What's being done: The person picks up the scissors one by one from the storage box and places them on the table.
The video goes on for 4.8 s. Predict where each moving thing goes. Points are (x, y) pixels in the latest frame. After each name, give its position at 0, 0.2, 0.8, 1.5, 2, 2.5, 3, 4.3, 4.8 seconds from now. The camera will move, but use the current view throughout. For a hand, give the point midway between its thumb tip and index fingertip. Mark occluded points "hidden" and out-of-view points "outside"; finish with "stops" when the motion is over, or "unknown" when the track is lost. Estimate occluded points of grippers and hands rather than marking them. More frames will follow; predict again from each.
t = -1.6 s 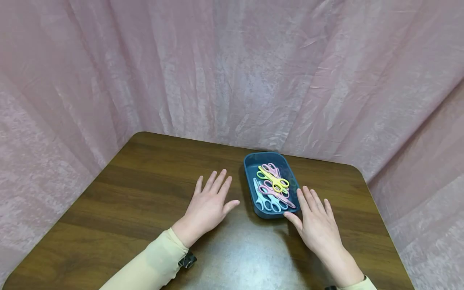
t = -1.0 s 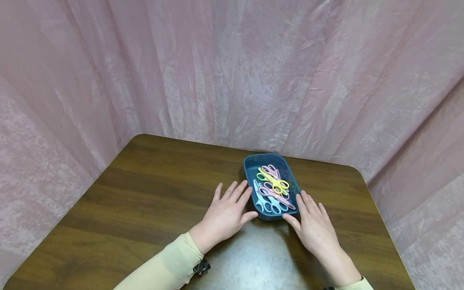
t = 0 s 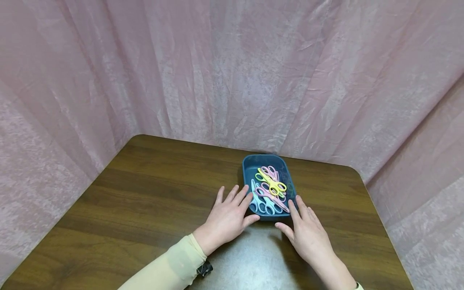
dark blue plastic storage box: (269, 187) (267, 187) (262, 186) stops
left hand: (253, 205) (251, 203) (244, 198) (240, 197) (240, 194) (253, 189) (257, 189) (258, 194) (254, 194)
right hand: (281, 211) (277, 213) (268, 217) (268, 220) (268, 214) stops

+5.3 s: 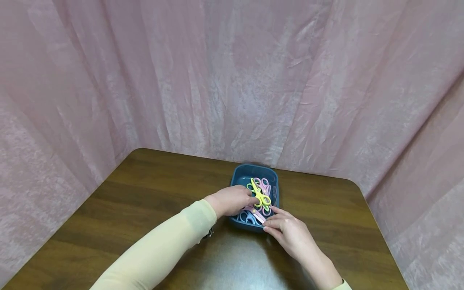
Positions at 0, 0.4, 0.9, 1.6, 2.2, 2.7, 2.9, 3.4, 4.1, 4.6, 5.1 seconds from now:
pink scissors: (254, 213) (254, 212) (253, 209) (239, 193) (217, 186) (200, 180) (196, 181) (186, 182) (182, 182) stops
left hand: (252, 208) (248, 208) (243, 205) (232, 193) (212, 188) (195, 185) (190, 185) (181, 186) (178, 188) (181, 192) (181, 196)

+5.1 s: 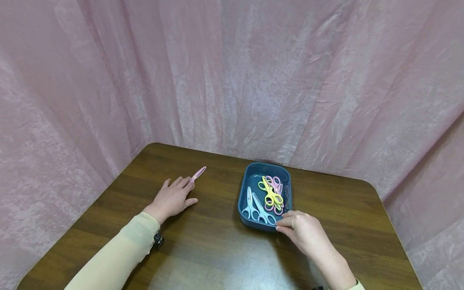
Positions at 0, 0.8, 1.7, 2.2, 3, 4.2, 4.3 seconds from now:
pink scissors: (194, 178) (191, 175) (176, 165) (169, 162) (158, 158) stops
left hand: (194, 192) (195, 189) (182, 177) (175, 173) (165, 168) stops

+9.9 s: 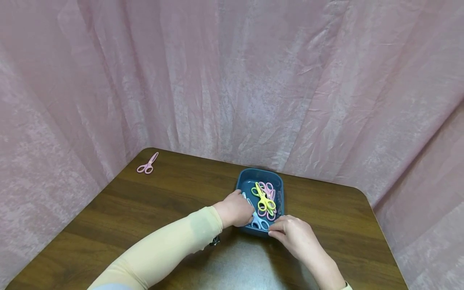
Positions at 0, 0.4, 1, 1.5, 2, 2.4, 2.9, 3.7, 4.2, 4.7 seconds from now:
left hand: (248, 217) (250, 218) (252, 214) (252, 214) (253, 215) (255, 214) (254, 209) (251, 204) stops

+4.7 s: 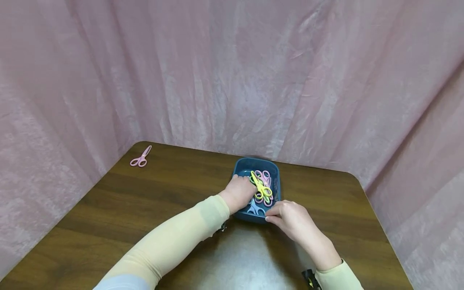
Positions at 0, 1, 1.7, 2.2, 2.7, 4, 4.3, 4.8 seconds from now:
light blue scissors: (246, 177) (250, 180) (245, 177) (232, 177) (215, 178) (199, 195) stops
left hand: (250, 194) (251, 191) (243, 187) (231, 188) (213, 189) (196, 205) stops

